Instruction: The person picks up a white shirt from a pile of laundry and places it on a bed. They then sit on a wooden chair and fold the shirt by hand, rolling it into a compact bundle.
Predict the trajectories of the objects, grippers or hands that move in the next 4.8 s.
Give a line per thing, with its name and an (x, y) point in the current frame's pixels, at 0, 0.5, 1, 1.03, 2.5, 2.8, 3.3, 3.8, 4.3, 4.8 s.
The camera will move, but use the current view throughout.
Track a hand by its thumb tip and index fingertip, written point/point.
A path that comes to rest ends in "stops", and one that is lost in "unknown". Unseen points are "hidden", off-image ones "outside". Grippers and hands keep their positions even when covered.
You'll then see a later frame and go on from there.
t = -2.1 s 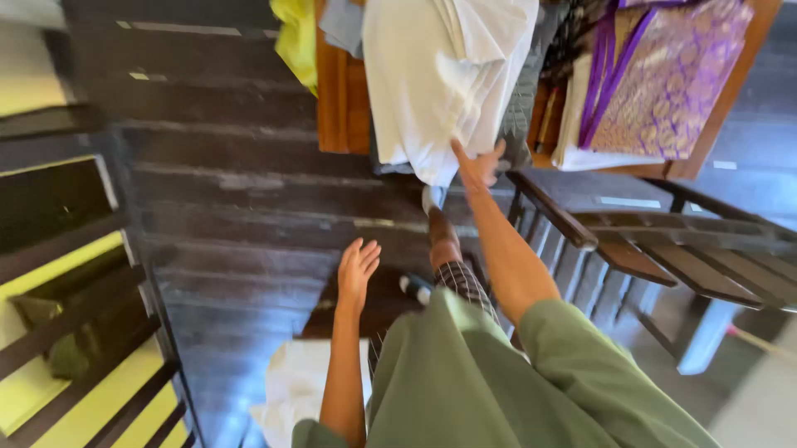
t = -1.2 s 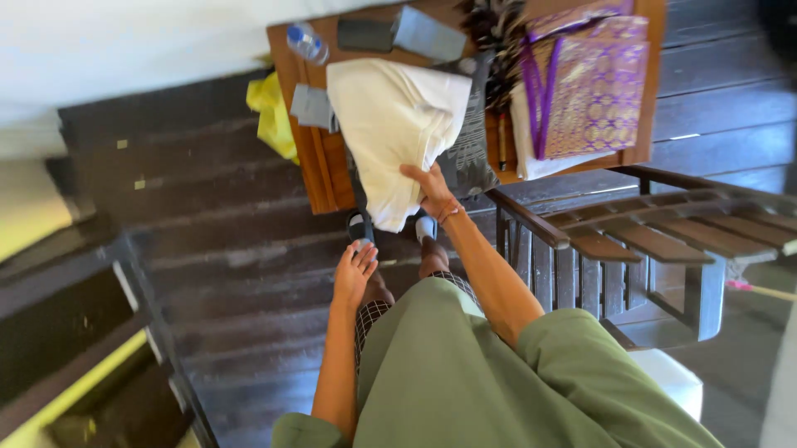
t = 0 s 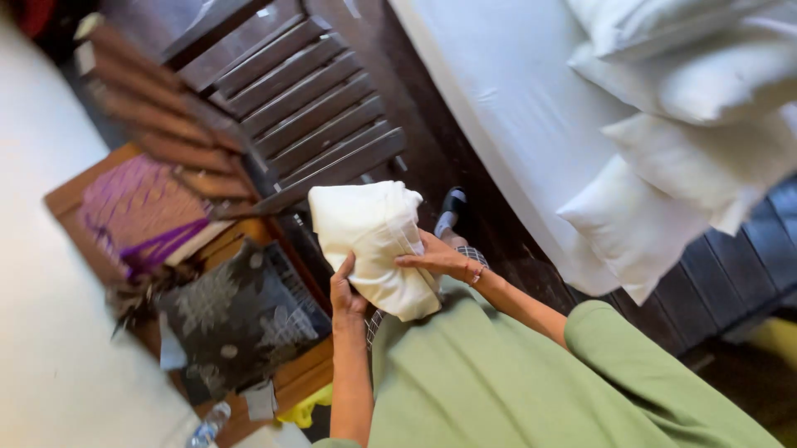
cream-white pillowcase-like cloth: (374, 243) (490, 167) (542, 121) (544, 118) (561, 92) (561, 92) (561, 92) (561, 92) (560, 79) (538, 40)
left hand: (359, 246)/(360, 242) (502, 139)/(496, 147) (587, 74)/(563, 78) (590, 69)/(566, 73) (565, 20)/(555, 38) outside/(538, 4) outside (528, 5)/(521, 16) (529, 54)/(536, 59) (478, 34)/(488, 36)
right hand: (392, 265)/(391, 240) (556, 143)/(553, 133) (622, 84)/(619, 93) (622, 82)/(620, 91) (589, 140)/(584, 147) (548, 122)/(543, 131) (495, 54)/(491, 64) (568, 101)/(575, 106) (558, 103)/(558, 116) (539, 62)/(546, 61)

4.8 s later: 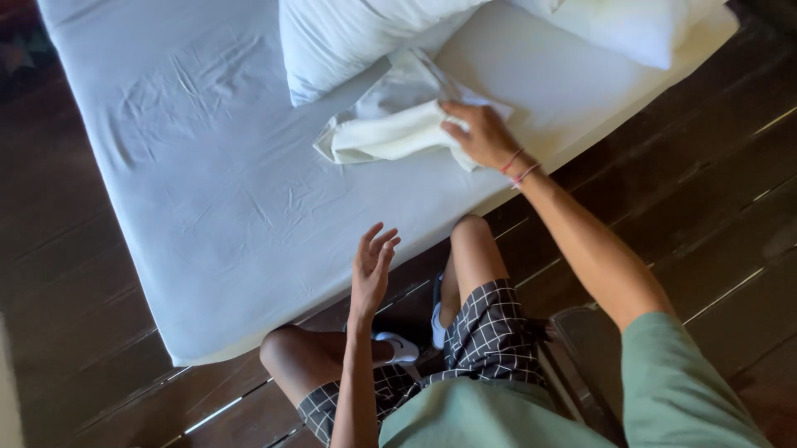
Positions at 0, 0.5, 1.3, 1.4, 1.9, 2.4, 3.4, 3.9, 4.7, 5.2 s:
cream-white pillowcase-like cloth: (392, 134) (395, 244) (312, 321) (324, 308) (331, 289) (329, 280) (321, 283) (315, 292) (346, 283) (349, 286)
crumpled white cloth: (417, 81) (417, 81) (417, 81) (417, 81) (438, 124) (505, 91) (482, 125) stops
left hand: (390, 242)/(381, 223) (403, 302)/(402, 303) (174, 440)/(181, 434) (227, 391)/(237, 396) (274, 365)/(277, 354) (312, 321)/(324, 305) (356, 334)/(368, 313) (351, 341)/(371, 342) (294, 376)/(317, 371) (320, 371)/(288, 351)
right hand: (443, 122)/(438, 112) (382, 333)/(356, 324) (439, 184)/(439, 150) (430, 194)/(426, 158) (509, 91)/(497, 77) (496, 151)/(491, 132) (353, 339)/(351, 329) (359, 336)/(360, 337) (429, 231)/(427, 237) (422, 232)/(420, 241)

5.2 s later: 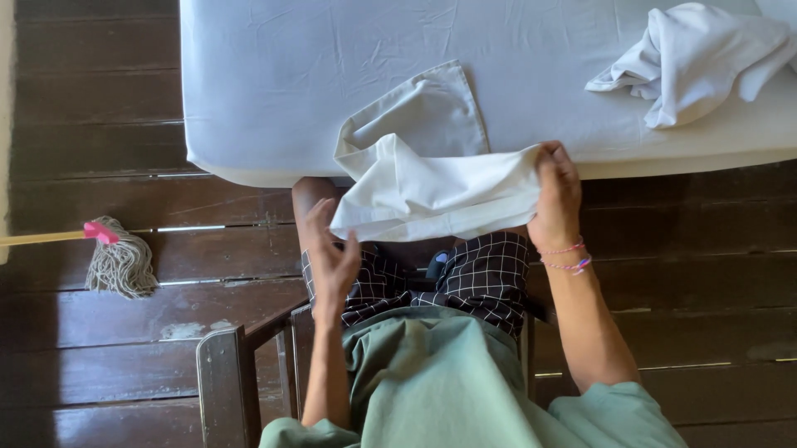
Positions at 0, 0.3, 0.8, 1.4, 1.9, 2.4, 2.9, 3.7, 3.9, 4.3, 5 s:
cream-white pillowcase-like cloth: (423, 168) (411, 166) (407, 163) (413, 155) (421, 173) (422, 189) (431, 180) (408, 173) (401, 182) (371, 359) (416, 48)
left hand: (352, 234)/(330, 199) (458, 242)/(444, 206) (459, 241)/(461, 203) (418, 217)/(433, 226) (422, 244)/(401, 204) (337, 214)/(309, 181) (294, 236)/(307, 193) (233, 233)/(225, 213) (188, 231)/(170, 217) outside outside
right hand: (540, 152)/(532, 160) (467, 205)/(465, 179) (466, 232)/(453, 196) (490, 212)/(475, 189) (527, 168)/(532, 149) (517, 183)/(526, 160) (592, 165)/(602, 159) (598, 202)/(600, 184) (612, 233)/(598, 197) outside/(786, 402) outside

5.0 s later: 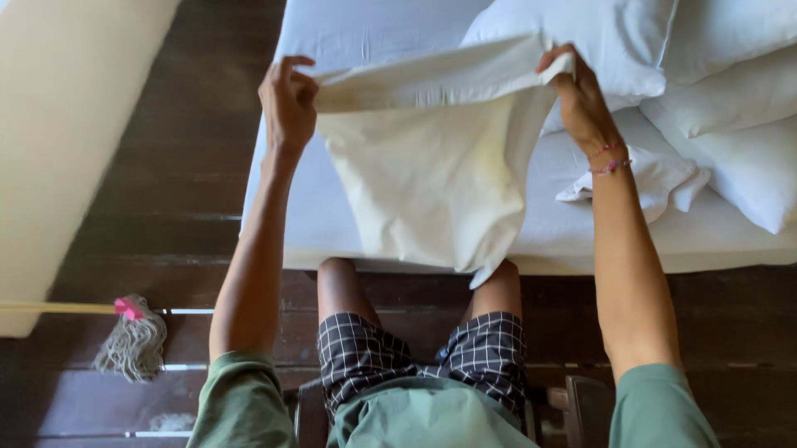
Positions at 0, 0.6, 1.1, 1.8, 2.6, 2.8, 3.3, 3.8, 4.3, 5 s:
cream-white pillowcase-like cloth: (430, 156) (446, 174) (429, 225) (431, 221) (434, 225) (436, 229) (437, 265) (429, 325) (425, 323) (427, 285)
left hand: (312, 86)/(310, 65) (317, 219)/(291, 198) (342, 334)/(357, 307) (369, 296)/(353, 306) (364, 304)/(357, 308) (357, 301)/(352, 311) (344, 355)/(340, 362) (311, 410)/(304, 428) (333, 424)/(326, 429) (372, 205)/(347, 202)
right hand: (556, 72)/(540, 68) (593, 205)/(569, 185) (548, 325)/(538, 302) (556, 354)/(558, 359) (555, 351)/(555, 349) (554, 352)/(555, 351) (565, 370)/(569, 369) (588, 432)/(587, 441) outside (493, 200)/(494, 191)

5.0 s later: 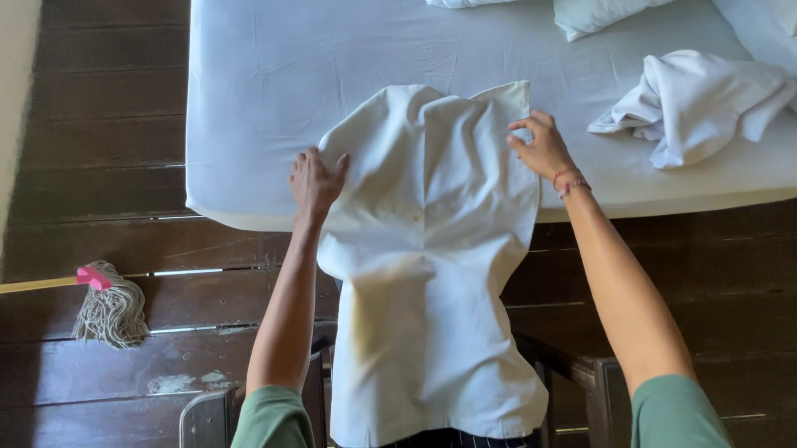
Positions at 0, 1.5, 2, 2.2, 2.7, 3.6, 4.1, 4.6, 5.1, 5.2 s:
cream-white pillowcase-like cloth: (426, 255) (429, 286) (436, 313) (435, 318) (433, 328) (435, 323) (439, 326) (435, 323) (439, 331) (437, 337)
left hand: (350, 157)/(317, 153) (331, 400)/(316, 377) (400, 441)/(387, 414) outside outside/(436, 437) outside/(389, 412) outside/(382, 407) (318, 435)/(328, 398) (312, 432)/(299, 424) (315, 441)/(300, 428)
right hand: (510, 140)/(510, 128) outside/(461, 440) outside/(460, 437) outside/(464, 439) outside/(455, 437) (484, 429)/(472, 415) (533, 404)/(529, 405) (588, 391)/(585, 396) (583, 383)/(592, 380) (590, 365)/(599, 367)

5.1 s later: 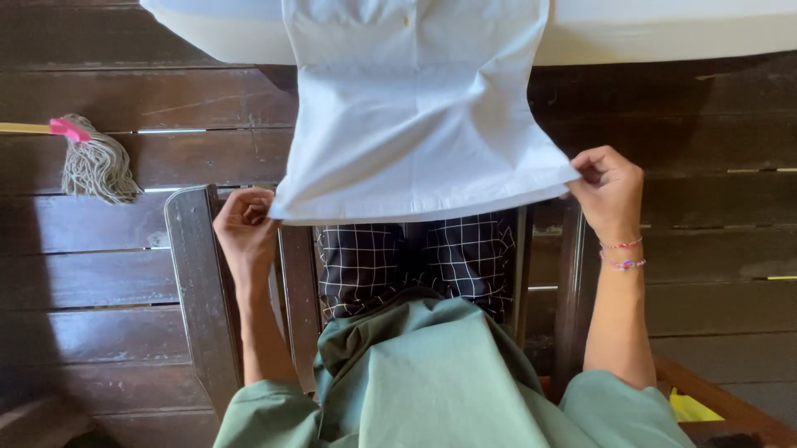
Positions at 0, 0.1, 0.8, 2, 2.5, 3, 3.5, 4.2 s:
cream-white pillowcase-like cloth: (417, 106) (413, 105) (414, 66) (414, 100) (406, 88) (402, 78) (401, 72) (406, 71)
left hand: (287, 201)/(273, 191) (286, 193)/(271, 185) (278, 131)/(291, 138) (292, 187)/(301, 207) (232, 134)/(260, 122) (277, 146)/(257, 143) (236, 121)/(214, 120) (238, 150)/(241, 105)
right hand: (560, 174)/(570, 167) (569, 155)/(579, 155) (563, 119)/(567, 110) (592, 116)/(581, 147) (564, 137)/(560, 137) (531, 150)/(538, 145) (538, 150)/(538, 141) (571, 141)/(574, 140)

